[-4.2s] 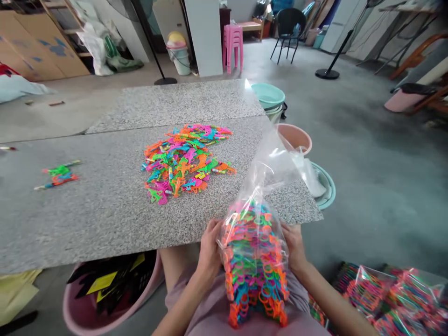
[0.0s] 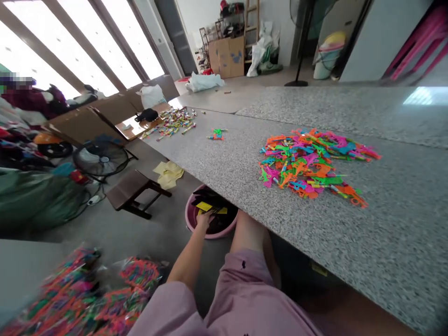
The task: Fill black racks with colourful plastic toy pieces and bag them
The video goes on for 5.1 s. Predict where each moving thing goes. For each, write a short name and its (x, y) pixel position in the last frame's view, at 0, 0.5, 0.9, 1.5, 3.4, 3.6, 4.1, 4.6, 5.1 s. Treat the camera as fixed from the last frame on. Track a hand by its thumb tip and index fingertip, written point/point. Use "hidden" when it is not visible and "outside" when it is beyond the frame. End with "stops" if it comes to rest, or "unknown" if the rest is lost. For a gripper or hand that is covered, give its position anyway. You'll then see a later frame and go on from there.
black rack with yellow label: hidden (259, 224) (341, 233) (339, 230) (345, 214) stops
green and orange toy pieces: hidden hidden hidden hidden (340, 218) (339, 220) (329, 221) (336, 216) (336, 220)

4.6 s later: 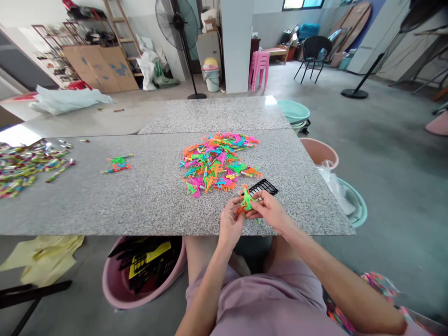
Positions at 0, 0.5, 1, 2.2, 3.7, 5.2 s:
black rack with yellow label: (258, 190) (258, 190) (258, 190) (258, 190) (258, 190) (253, 205)
green and orange toy pieces: (246, 201) (246, 205) (252, 208) (262, 212) (246, 207) (228, 210)
left hand: (251, 211)/(246, 201) (246, 204)/(244, 205) (252, 205)/(251, 208) (264, 207)/(261, 212) (272, 245)/(260, 222) (231, 219)/(232, 219)
right hand: (246, 203)/(249, 203) (257, 209)/(251, 200) (262, 209)/(255, 206) (271, 216)/(259, 213) (241, 217)/(241, 217) (258, 174)/(255, 176)

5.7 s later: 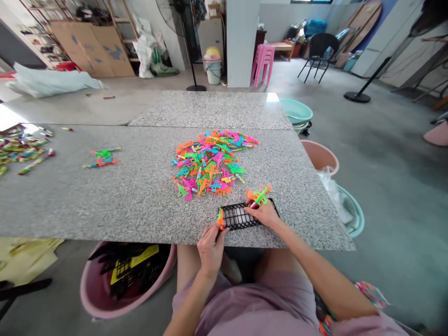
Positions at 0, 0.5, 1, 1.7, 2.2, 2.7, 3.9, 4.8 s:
orange and green toy pieces: (258, 196) (247, 207) (223, 208) (223, 216) (223, 214) hidden hidden hidden
green and blue toy pieces: (237, 171) (237, 171) (237, 171) (241, 172) (242, 211) (226, 222) (223, 215) hidden
pink and blue toy pieces: hidden hidden hidden hidden (221, 188) (221, 188) (242, 177) (232, 204)
left hand: (226, 229)/(226, 229) (227, 229)/(226, 229) (226, 230)/(226, 232) (218, 233)/(217, 219) (222, 205)/(234, 209) (228, 212)/(236, 199) (230, 211)/(234, 203) (231, 212)/(231, 195)
right hand: (245, 208)/(247, 206) (238, 210)/(237, 203) (224, 208)/(219, 203) (241, 186)/(242, 184) (231, 229)/(232, 225) (230, 230)/(229, 228) (253, 175)/(248, 175) (227, 209)/(224, 205)

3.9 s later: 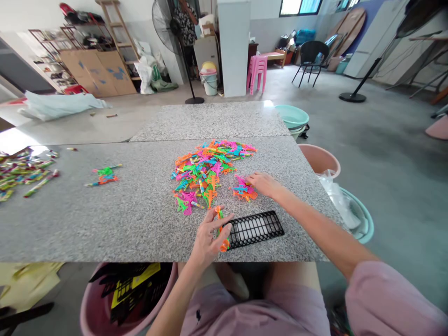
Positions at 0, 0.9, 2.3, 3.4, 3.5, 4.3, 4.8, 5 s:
pink and blue toy pieces: (242, 189) (233, 218) hidden hidden hidden hidden hidden hidden
orange toy pieces: (246, 195) (246, 195) (244, 229) (234, 237) (234, 237) (233, 234) (232, 233) hidden
pink toy pieces: (242, 181) (247, 187) (247, 187) (251, 161) (248, 158) (249, 208) (234, 216) (229, 217)
left hand: (230, 226)/(234, 217) (231, 228)/(231, 209) (231, 229)/(231, 213) (230, 225)/(230, 213) (226, 222)/(228, 212) (236, 240)/(239, 229) (234, 243)/(238, 231) (233, 242)/(238, 231)
right hand: (253, 185)/(248, 185) (229, 222)/(225, 218) (236, 245)/(236, 239) (245, 185)/(245, 185) (244, 184)/(244, 184) (243, 219)/(242, 215) (230, 220)/(228, 215) (226, 215)/(225, 215)

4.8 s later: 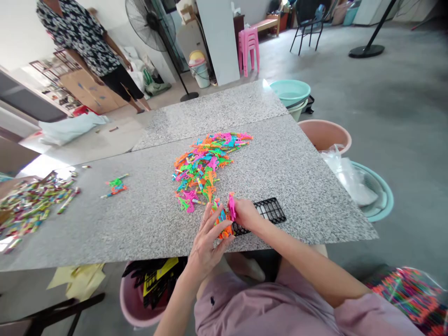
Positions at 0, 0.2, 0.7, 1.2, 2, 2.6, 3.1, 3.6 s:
pink toy pieces: (232, 207) (226, 210) (225, 205) (217, 209) (218, 208) (218, 208) (215, 208) (212, 210)
pink toy pieces: hidden hidden hidden (213, 164) (244, 181) (244, 218) (235, 214) (219, 215)
left hand: (229, 235)/(232, 223) (228, 234)/(232, 223) (230, 236)/(234, 221) (228, 238)/(229, 227) (226, 232)/(226, 216) (227, 230)/(228, 213) (232, 231)/(231, 212) (232, 236)/(229, 221)
right hand: (229, 212)/(226, 207) (224, 208)/(224, 208) (225, 212)/(225, 213) (216, 171)/(211, 171) (245, 175)/(244, 176) (239, 225)/(237, 224) (233, 227)/(230, 226) (206, 177)/(202, 177)

